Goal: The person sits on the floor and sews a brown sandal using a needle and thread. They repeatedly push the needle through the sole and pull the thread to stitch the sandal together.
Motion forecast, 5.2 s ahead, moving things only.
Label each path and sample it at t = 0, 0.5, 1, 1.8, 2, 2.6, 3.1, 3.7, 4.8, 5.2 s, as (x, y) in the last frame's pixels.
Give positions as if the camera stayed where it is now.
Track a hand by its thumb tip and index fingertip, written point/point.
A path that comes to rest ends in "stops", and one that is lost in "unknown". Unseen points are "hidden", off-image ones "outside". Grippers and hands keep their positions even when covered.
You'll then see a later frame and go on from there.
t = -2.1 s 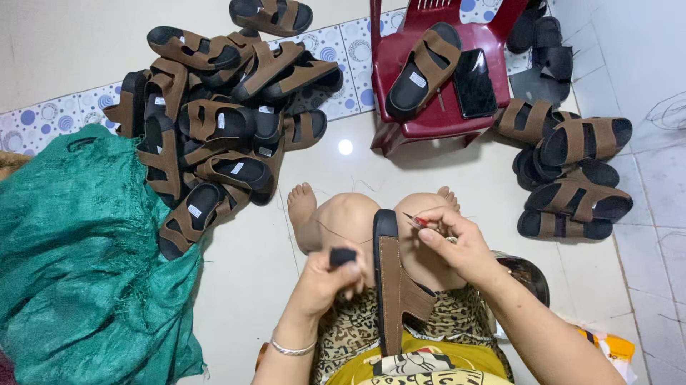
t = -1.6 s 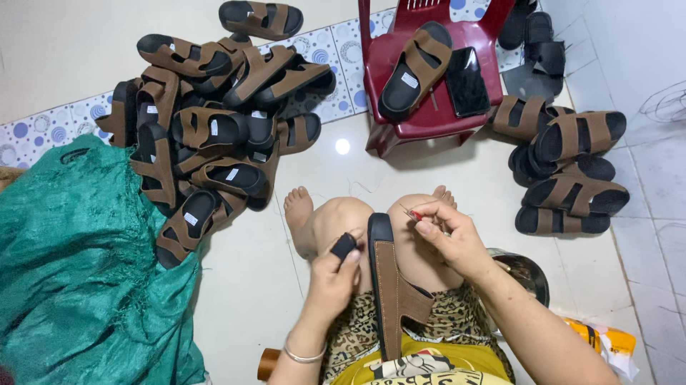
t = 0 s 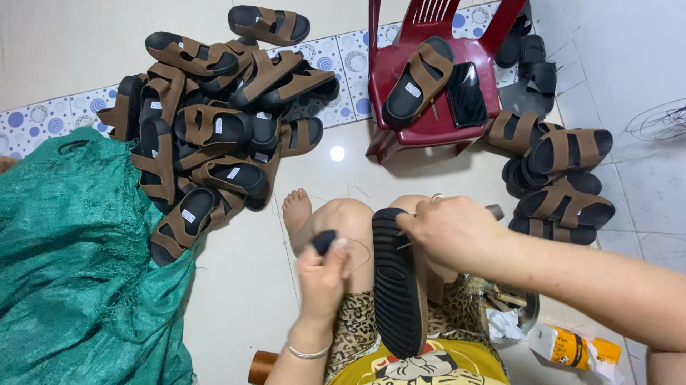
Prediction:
brown sandal with black sole: (401, 282) (402, 274) (402, 274) (379, 224) (382, 251) (387, 244) stops
small red thread snips: hidden (447, 133) (429, 114) stops
wooden-handled stitching awl: (491, 214) (462, 180) (454, 170) (484, 255) (470, 256) (432, 288) (426, 294) (425, 291) (442, 294) (451, 295)
left hand: (346, 242)/(347, 254) (359, 234)/(369, 246) (373, 219)/(369, 236) (379, 263)/(359, 245) (400, 314)/(388, 303) (396, 314)/(375, 258) (407, 317)/(376, 260) (407, 318)/(375, 260) (414, 317)/(371, 303) (310, 352)/outside
right hand: (429, 231)/(420, 228) (448, 143)/(446, 141) (440, 135)/(443, 128) (491, 228)/(488, 225) (474, 237)/(466, 225) (434, 300)/(408, 283) (442, 308)/(411, 293) (443, 305)/(411, 293) (408, 292)/(412, 285) (391, 344)/(391, 356)

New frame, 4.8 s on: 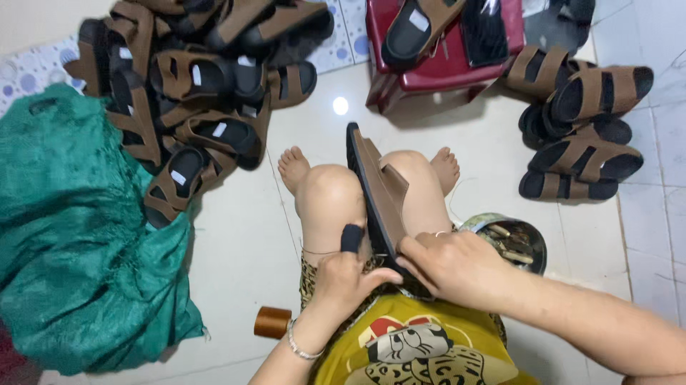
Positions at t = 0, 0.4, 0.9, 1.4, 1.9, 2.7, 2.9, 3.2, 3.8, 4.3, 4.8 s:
wooden-handled stitching awl: (440, 267) (449, 272) (449, 272) (429, 266) (415, 261) (499, 254) outside (574, 259) (439, 262) (432, 263) (426, 264)
spool of orange-brown thread: (272, 322) (272, 322) (272, 322) (272, 322) (272, 322) (269, 294) (256, 262) (223, 231) (218, 229) stops
left hand: (411, 285)/(364, 270) (277, 346)/(363, 381) (315, 330)/(322, 287) (308, 374)/(322, 377) (390, 279)/(386, 266) (240, 263)/(236, 250) (226, 255)/(232, 247) (192, 241)/(191, 229) (410, 276)/(376, 236) (395, 292)/(371, 228) (401, 290)/(377, 227)
right hand: (404, 260)/(408, 252) (378, 326)/(380, 334) (377, 306)/(368, 315) (406, 230)/(388, 233) (403, 267)/(417, 252) (516, 242)/(510, 238) (633, 209)/(652, 229) (614, 197)/(610, 196) (413, 258)/(402, 230) (443, 280)/(422, 248) (435, 280)/(408, 263)

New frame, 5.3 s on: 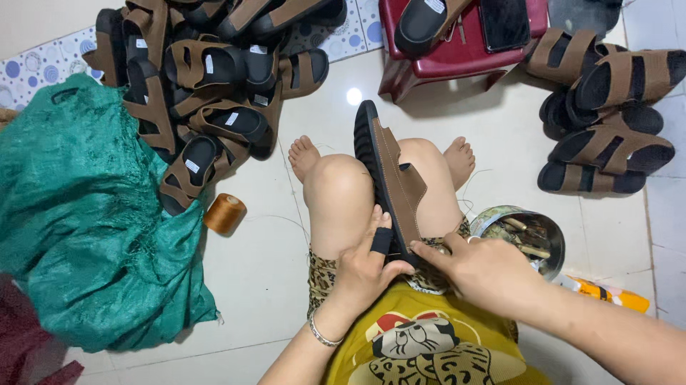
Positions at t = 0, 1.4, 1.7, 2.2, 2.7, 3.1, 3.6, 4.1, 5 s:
wooden-handled stitching awl: hidden (486, 252) (459, 237) (440, 238) (443, 258) (444, 258) (445, 258) (446, 258) (436, 245)
left hand: (417, 268)/(385, 218) (331, 241)/(328, 236) (373, 293)/(365, 296) (434, 310)/(407, 318) (419, 315)/(405, 323) (352, 259)/(352, 234) (328, 239)/(345, 228) (258, 200)/(265, 193) (388, 258)/(373, 220)
right hand: (462, 276)/(417, 244) (468, 268)/(445, 242) (431, 245)/(431, 253) (423, 250)/(402, 248) (413, 266)/(395, 261) (586, 132)/(586, 139) (429, 273)/(420, 259) (415, 258)/(409, 271) (439, 259)/(415, 234)

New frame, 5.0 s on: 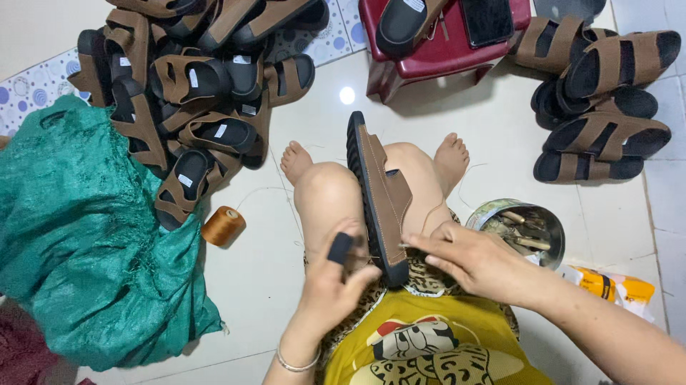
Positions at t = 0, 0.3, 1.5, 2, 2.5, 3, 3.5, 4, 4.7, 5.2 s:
wooden-handled stitching awl: (427, 249) (423, 253) (401, 254) (457, 242) (422, 251) (434, 251) (451, 251) (503, 165) (416, 247) (408, 244)
left hand: (377, 267)/(360, 229) (392, 278)/(369, 221) (360, 255)/(370, 253) (401, 269)/(358, 227) (419, 282)/(370, 226) (366, 299)/(383, 301) (256, 181)/(271, 168) (251, 206)/(267, 215) (393, 275)/(365, 216) (399, 268)/(367, 220)
right hand: (431, 263)/(404, 239) (426, 268)/(400, 250) (401, 262)/(391, 241) (437, 256)/(421, 243) (427, 254)/(412, 231) (597, 128)/(605, 110) (416, 255)/(407, 267) (475, 158)/(481, 142) (428, 256)/(398, 243) (409, 251)/(401, 231)

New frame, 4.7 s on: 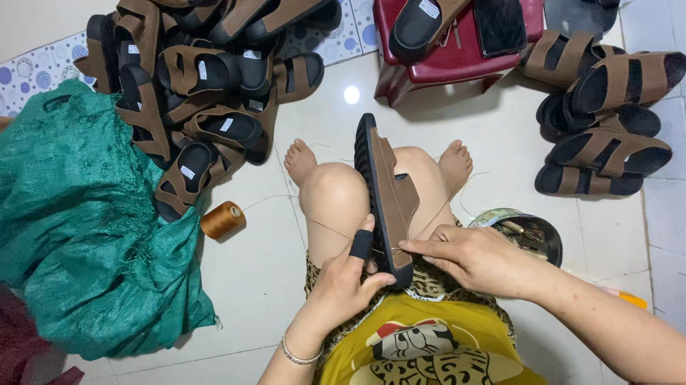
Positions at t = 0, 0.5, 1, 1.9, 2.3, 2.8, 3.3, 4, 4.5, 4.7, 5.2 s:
wooden-handled stitching awl: (418, 251) (411, 247) (417, 245) (454, 238) (435, 221) (422, 250) (432, 264) (447, 284) (447, 207) (486, 182) (419, 244)
left hand: (394, 277)/(370, 217) (401, 271)/(372, 222) (361, 280)/(357, 270) (257, 239)/(248, 226) (414, 271)/(412, 276) (346, 286)/(354, 286) (347, 248)/(345, 222) (298, 210)/(303, 191) (283, 210)/(297, 211) (260, 221)/(256, 219) (389, 271)/(369, 211)
right hand: (430, 261)/(401, 245) (411, 255)/(405, 234) (411, 253)/(401, 230) (438, 256)/(418, 227) (409, 233)/(410, 240) (395, 263)/(382, 258) (454, 183)/(457, 181) (423, 282)/(424, 286) (426, 199)/(436, 235) (471, 184)/(473, 153) (428, 253)/(399, 237)

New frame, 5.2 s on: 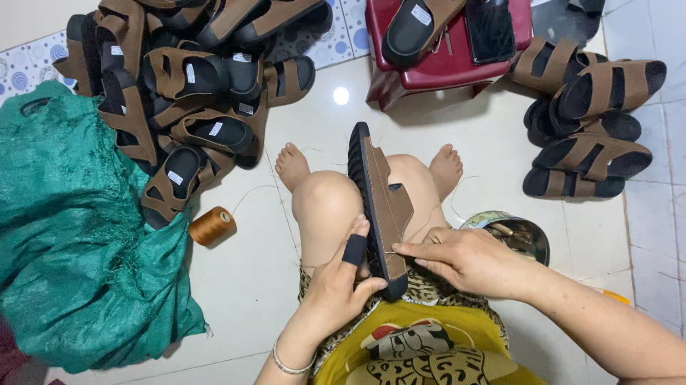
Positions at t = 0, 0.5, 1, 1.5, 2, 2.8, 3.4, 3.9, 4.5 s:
wooden-handled stitching awl: (414, 255) (405, 252) (396, 249) (405, 254) (476, 249) (434, 247) (589, 159) (451, 281) (457, 198)
left hand: (385, 282)/(364, 222) (393, 278)/(367, 223) (350, 274)/(352, 267) (376, 274)/(379, 252) (330, 261)/(328, 245) (419, 301)/(396, 302) (360, 287)/(332, 311) (293, 214)/(284, 193) (254, 213)/(267, 220)
right hand: (422, 264)/(394, 248) (426, 269)/(408, 249) (393, 258)/(395, 241) (401, 264)/(401, 249) (459, 265)/(441, 225) (408, 257)/(390, 256) (579, 157)/(577, 150) (428, 284)/(431, 288) (432, 192)/(424, 190)

